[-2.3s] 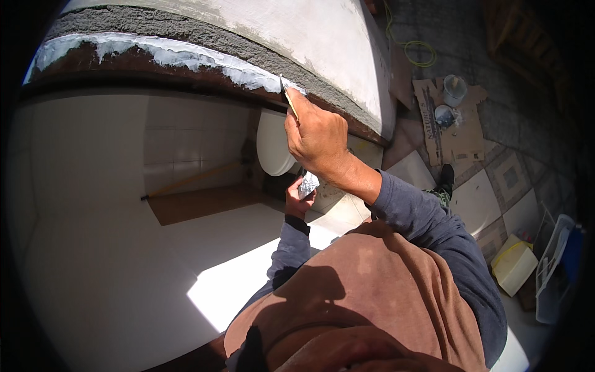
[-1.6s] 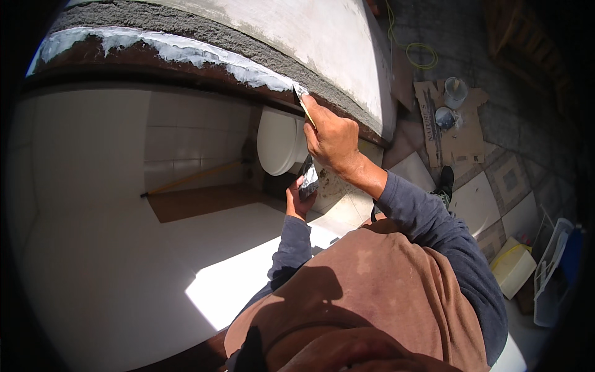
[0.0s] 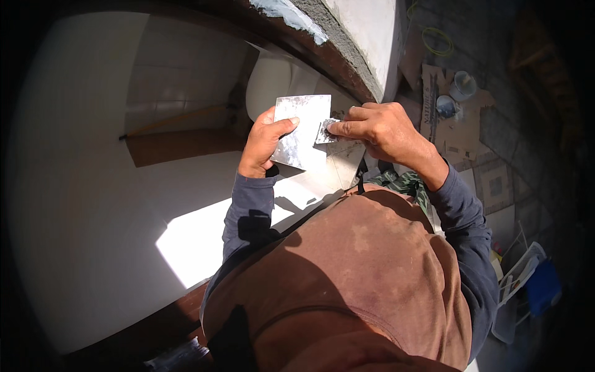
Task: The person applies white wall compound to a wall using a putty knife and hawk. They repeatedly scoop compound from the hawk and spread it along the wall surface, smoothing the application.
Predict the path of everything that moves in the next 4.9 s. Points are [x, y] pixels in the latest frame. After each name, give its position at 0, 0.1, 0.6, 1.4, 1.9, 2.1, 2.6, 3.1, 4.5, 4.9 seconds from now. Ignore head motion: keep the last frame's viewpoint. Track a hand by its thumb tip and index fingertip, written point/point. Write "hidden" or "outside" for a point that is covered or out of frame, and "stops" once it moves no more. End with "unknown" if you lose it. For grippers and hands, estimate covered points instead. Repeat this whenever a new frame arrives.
small putty knife with wooden handle: [331, 130] [331, 134] [341, 66] [334, 67] [349, 102] [347, 131] [334, 132] [327, 68] [335, 86] [325, 75]
square metal plate (hawk) smeared with compound: [300, 130] [302, 130] [298, 134] [307, 154] [304, 139] [303, 127] [304, 127] [283, 127] [295, 137] [298, 135]
left hand: [295, 120]/[302, 107] [294, 120]/[301, 108] [287, 128]/[291, 128] [295, 149]/[300, 148] [293, 132]/[297, 130] [293, 119]/[299, 111] [299, 118]/[302, 107] [272, 121]/[276, 121] [285, 132]/[287, 126] [286, 130]/[288, 125]
right hand: [358, 133]/[335, 128] [357, 136]/[334, 133] [341, 86]/[345, 61] [335, 89]/[339, 62] [365, 118]/[351, 99] [371, 139]/[349, 131] [357, 146]/[334, 136] [331, 92]/[333, 63] [335, 100]/[339, 75] [333, 92]/[332, 68]

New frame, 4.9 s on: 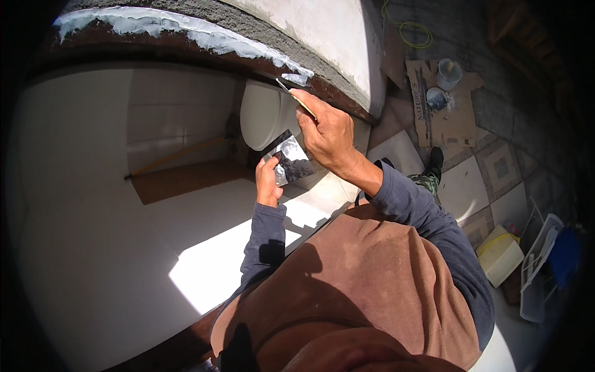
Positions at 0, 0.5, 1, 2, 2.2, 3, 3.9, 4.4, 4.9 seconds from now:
small putty knife with wooden handle: [294, 97] [319, 92] [335, 97] [330, 155] [340, 106] [326, 95] [337, 97] [343, 100] [345, 103]
square metal plate (hawk) smeared with compound: [288, 159] [288, 160] [290, 157] [294, 146] [276, 148] [290, 156] [295, 160] stops
left hand: [276, 156]/[277, 151] [278, 156]/[278, 151] [278, 152]/[279, 145] [279, 138]/[283, 132] [261, 143]/[267, 139] [278, 152]/[280, 147] [281, 155]/[285, 150] stops
right hand: [305, 112]/[299, 89] [318, 109]/[317, 85] [332, 104]/[332, 88] [355, 152]/[331, 147] [343, 119]/[336, 105] [321, 109]/[322, 87] [336, 111]/[334, 92] [342, 107]/[342, 94] [346, 112]/[342, 94]

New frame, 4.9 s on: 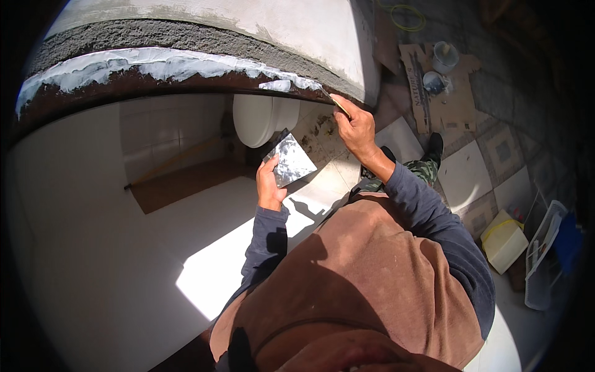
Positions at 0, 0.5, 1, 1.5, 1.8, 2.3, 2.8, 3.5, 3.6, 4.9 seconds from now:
small putty knife with wooden handle: [335, 102] [322, 135] [334, 129] [327, 105] [330, 104] [333, 104] [323, 109] [320, 106] [316, 110] [335, 109]
square metal plate (hawk) smeared with compound: [290, 160] [290, 156] [275, 151] [283, 163] [285, 160] stops
left hand: [275, 157]/[278, 150] [275, 151]/[279, 143] [260, 147]/[266, 143] [267, 158]/[270, 153] [270, 155]/[272, 152] [272, 158]/[273, 154] stops
right hand: [337, 111]/[331, 92] [337, 140]/[324, 130] [351, 133]/[336, 121] [331, 114]/[328, 97] [331, 114]/[330, 97] [333, 116]/[332, 101] [323, 119]/[323, 99] [324, 125]/[321, 106] [323, 127]/[319, 108] [338, 120]/[333, 103]

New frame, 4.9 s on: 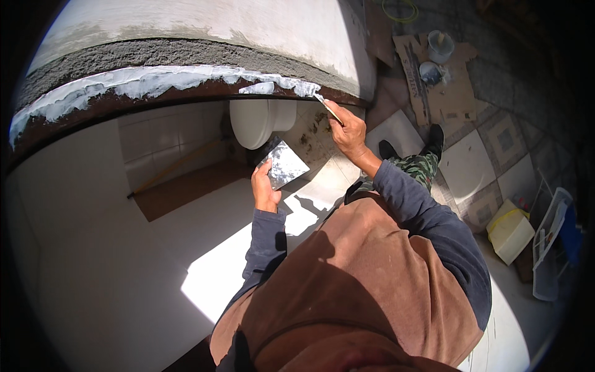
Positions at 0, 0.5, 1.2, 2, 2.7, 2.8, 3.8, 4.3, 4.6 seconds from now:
small putty knife with wooden handle: [326, 107] [324, 104] [331, 104] [333, 143] [407, 158] [393, 176] [392, 119] [399, 108] [401, 123]
square metal plate (hawk) smeared with compound: [283, 164] [284, 162] [285, 161] [302, 156] [336, 196] [348, 184] [377, 134] [382, 132] [383, 137]
left hand: [269, 160]/[270, 156] [269, 159]/[272, 154] [271, 158]/[272, 153] [292, 151]/[296, 143] [319, 206]/[315, 196] [339, 197]/[328, 188] [372, 139]/[371, 133] [376, 140]/[373, 134] [382, 144]/[373, 140]
right hand: [330, 118]/[324, 101] [322, 118]/[320, 100] [332, 114]/[331, 100] [351, 144]/[336, 138] [413, 162]/[402, 160] [399, 161]/[404, 164] [399, 117]/[392, 120] [403, 109]/[398, 109] [405, 115]/[400, 121]

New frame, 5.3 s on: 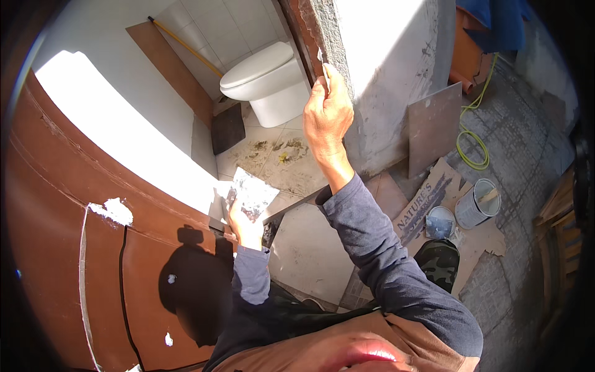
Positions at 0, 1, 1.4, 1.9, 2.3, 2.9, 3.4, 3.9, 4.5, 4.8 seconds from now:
small putty knife with wooden handle: [324, 71] outside outside outside outside [302, 14] [292, 158] [303, 172] [334, 50] outside
square metal plate (hawk) smeared with compound: [251, 194] [260, 202] [260, 202] [261, 203] [262, 202] [271, 197] [264, 175] [277, 172] [256, 177] [272, 182]
left hand: [239, 196]/[242, 188] [247, 203]/[251, 199] [246, 202]/[251, 199] [247, 202]/[251, 198] [248, 201]/[252, 198] [255, 197]/[260, 193] [249, 176]/[251, 163] [272, 189]/[263, 172] [238, 179]/[236, 172] [256, 183]/[253, 175]
right hand: [323, 83]/[327, 69] outside outside [270, 14]/[279, 8] [269, 10]/[275, 3] [312, 24]/[306, 13] [324, 155]/[291, 157] [315, 179]/[286, 168] [338, 61]/[330, 56] outside

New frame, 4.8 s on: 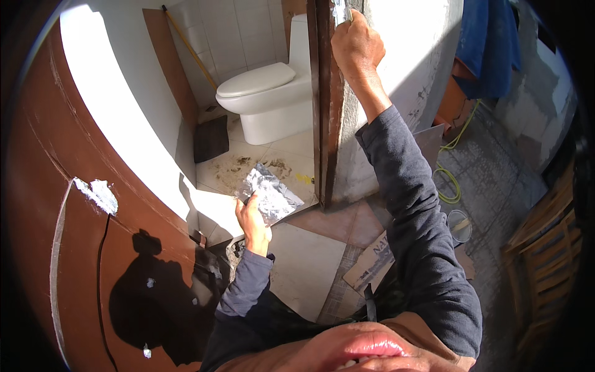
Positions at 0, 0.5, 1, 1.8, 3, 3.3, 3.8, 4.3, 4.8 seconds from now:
small putty knife with wooden handle: [349, 14] [329, 32] [330, 49] [336, 53] [342, 45] [355, 18] [350, 12] [359, 76] [327, 62]
right hand: [346, 24]/[347, 21] [323, 49]/[334, 40] [323, 61]/[343, 53] [346, 66]/[339, 51] [351, 55]/[343, 41] [350, 25]/[353, 18] [350, 13]/outside [352, 80]/[355, 64] [318, 74]/[333, 64]

